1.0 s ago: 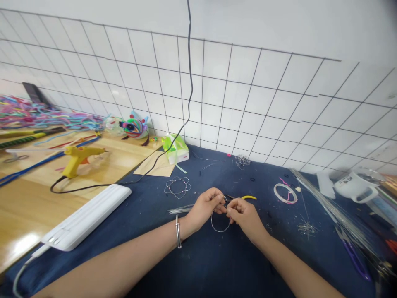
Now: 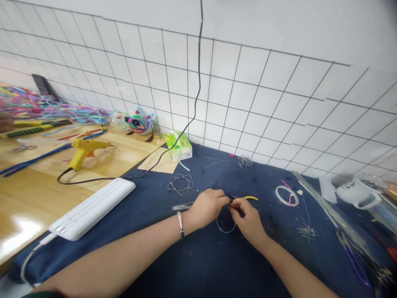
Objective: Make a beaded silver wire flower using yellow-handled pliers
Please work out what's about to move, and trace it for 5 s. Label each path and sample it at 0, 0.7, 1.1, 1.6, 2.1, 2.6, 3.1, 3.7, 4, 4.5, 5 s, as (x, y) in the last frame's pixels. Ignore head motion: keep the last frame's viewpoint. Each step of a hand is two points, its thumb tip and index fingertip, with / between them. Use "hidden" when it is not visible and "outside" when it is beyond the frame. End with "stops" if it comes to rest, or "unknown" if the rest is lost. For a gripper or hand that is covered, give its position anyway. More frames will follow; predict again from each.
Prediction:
silver wire loop with pink bead: (226, 219) (228, 215) (221, 210) (218, 203) (219, 205) (219, 207) (220, 212) (221, 214) (221, 214) (221, 217) (222, 219)
yellow-handled pliers: (244, 200) (244, 200) (241, 202) (247, 199) (258, 193) (248, 209) (243, 212) (242, 213) (242, 216) (242, 219) (247, 230)
left hand: (223, 204)/(226, 206) (223, 199)/(226, 202) (221, 192)/(224, 197) (217, 187)/(221, 191) (219, 189)/(223, 192) (221, 191)/(225, 193) (224, 195)/(227, 198) (223, 197)/(225, 202) (223, 199)/(226, 203) (225, 201)/(228, 207) (226, 201)/(228, 206)
right hand: (234, 209)/(232, 209) (235, 207)/(233, 207) (237, 205)/(237, 199) (247, 202)/(247, 202) (259, 205)/(252, 193) (246, 217)/(249, 204) (242, 221)/(246, 207) (241, 220)/(242, 214) (242, 217)/(241, 225) (245, 217)/(241, 233) (248, 215)/(240, 238)

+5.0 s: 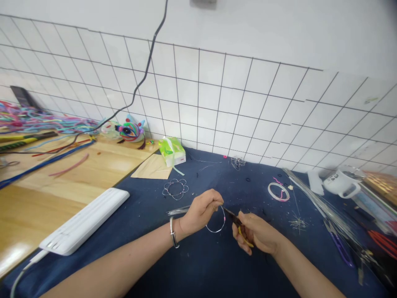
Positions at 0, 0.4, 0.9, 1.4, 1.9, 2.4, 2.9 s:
yellow-handled pliers: (240, 227) (236, 214) (237, 216) (235, 220) (236, 209) (238, 209) (238, 204)
right hand: (240, 212)/(234, 234) (236, 217)/(235, 220) (235, 222)/(235, 216) (232, 226)/(233, 218) (236, 214)/(234, 213) (238, 214)/(234, 213) (238, 211)/(236, 208)

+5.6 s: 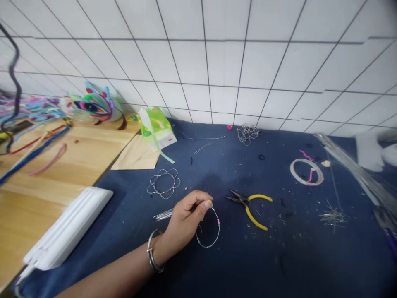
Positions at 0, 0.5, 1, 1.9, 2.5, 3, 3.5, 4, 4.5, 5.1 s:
silver wire loop with pink bead: (208, 227) (206, 218) (218, 178) (205, 182) (213, 206) (221, 197) (220, 199) (224, 204) stops
yellow-handled pliers: (247, 204) (247, 204) (247, 204) (257, 194) (249, 199) (238, 184) (240, 185) (240, 185) (241, 181) (239, 180)
left hand: (209, 202)/(212, 202) (207, 196)/(209, 195) (218, 162)/(221, 163) (200, 163)/(208, 161) (216, 185)/(218, 188) (217, 184)/(221, 189) (219, 182)/(224, 187) (223, 188)/(229, 189) (225, 187)/(229, 187) (218, 179)/(221, 183)

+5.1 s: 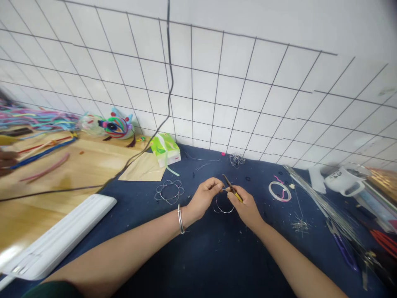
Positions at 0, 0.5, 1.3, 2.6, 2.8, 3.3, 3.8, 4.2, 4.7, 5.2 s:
silver wire loop with pink bead: (225, 202) (215, 191) (210, 193) (211, 194) (210, 194) (210, 196) (211, 196) (211, 197) (215, 197) (216, 193)
left hand: (222, 184)/(222, 188) (215, 173)/(217, 176) (217, 175)/(218, 178) (219, 176)/(218, 180) (219, 178)/(218, 182) (220, 179)/(220, 182) (220, 180)/(220, 183) (222, 181)/(221, 182) stops
right hand: (232, 194)/(228, 191) (237, 196)/(232, 194) (234, 200)/(232, 193) (238, 199)/(236, 187) (239, 198)/(237, 187) (240, 197)/(239, 188) (240, 198)/(239, 189) (241, 198)/(240, 188) (241, 196)/(241, 187) (243, 191)/(235, 201)

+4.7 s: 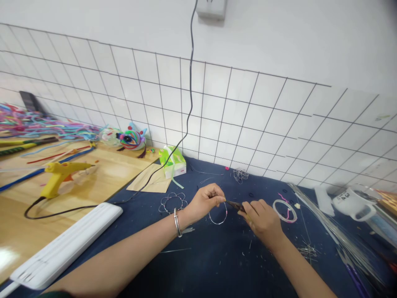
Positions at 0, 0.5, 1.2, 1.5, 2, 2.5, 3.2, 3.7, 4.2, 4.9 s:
silver wire loop with pink bead: (218, 213) (219, 209) (218, 207) (218, 209) (219, 205) (219, 206) (220, 204) (220, 203) (219, 202) (220, 195)
right hand: (243, 213)/(244, 204) (246, 208)/(238, 218) (244, 208)/(236, 219) (242, 209)/(236, 221) (239, 215)/(237, 213) (241, 216)/(241, 208) (240, 212)/(237, 219) (241, 210)/(236, 221) (240, 212)/(236, 220) (240, 216)/(238, 210)

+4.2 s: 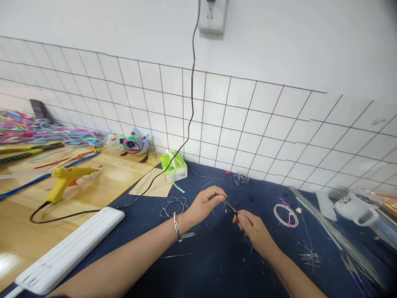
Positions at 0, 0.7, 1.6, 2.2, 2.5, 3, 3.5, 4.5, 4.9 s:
silver wire loop with pink bead: (220, 206) (221, 199) (219, 198) (219, 197) (218, 197) (215, 198) (217, 198) (227, 198) (226, 197)
left hand: (224, 197)/(226, 198) (228, 205)/(231, 202) (225, 204)/(229, 202) (225, 204)/(230, 202) (223, 204)/(229, 204) (222, 203)/(228, 203) (225, 204)/(229, 204) stops
right hand: (240, 216)/(236, 225) (241, 220)/(239, 215) (238, 221)/(238, 214) (238, 221)/(238, 213) (238, 220)/(235, 219) (237, 218)/(233, 227) (238, 219)/(236, 221) (242, 216)/(243, 211) (242, 218)/(244, 211)

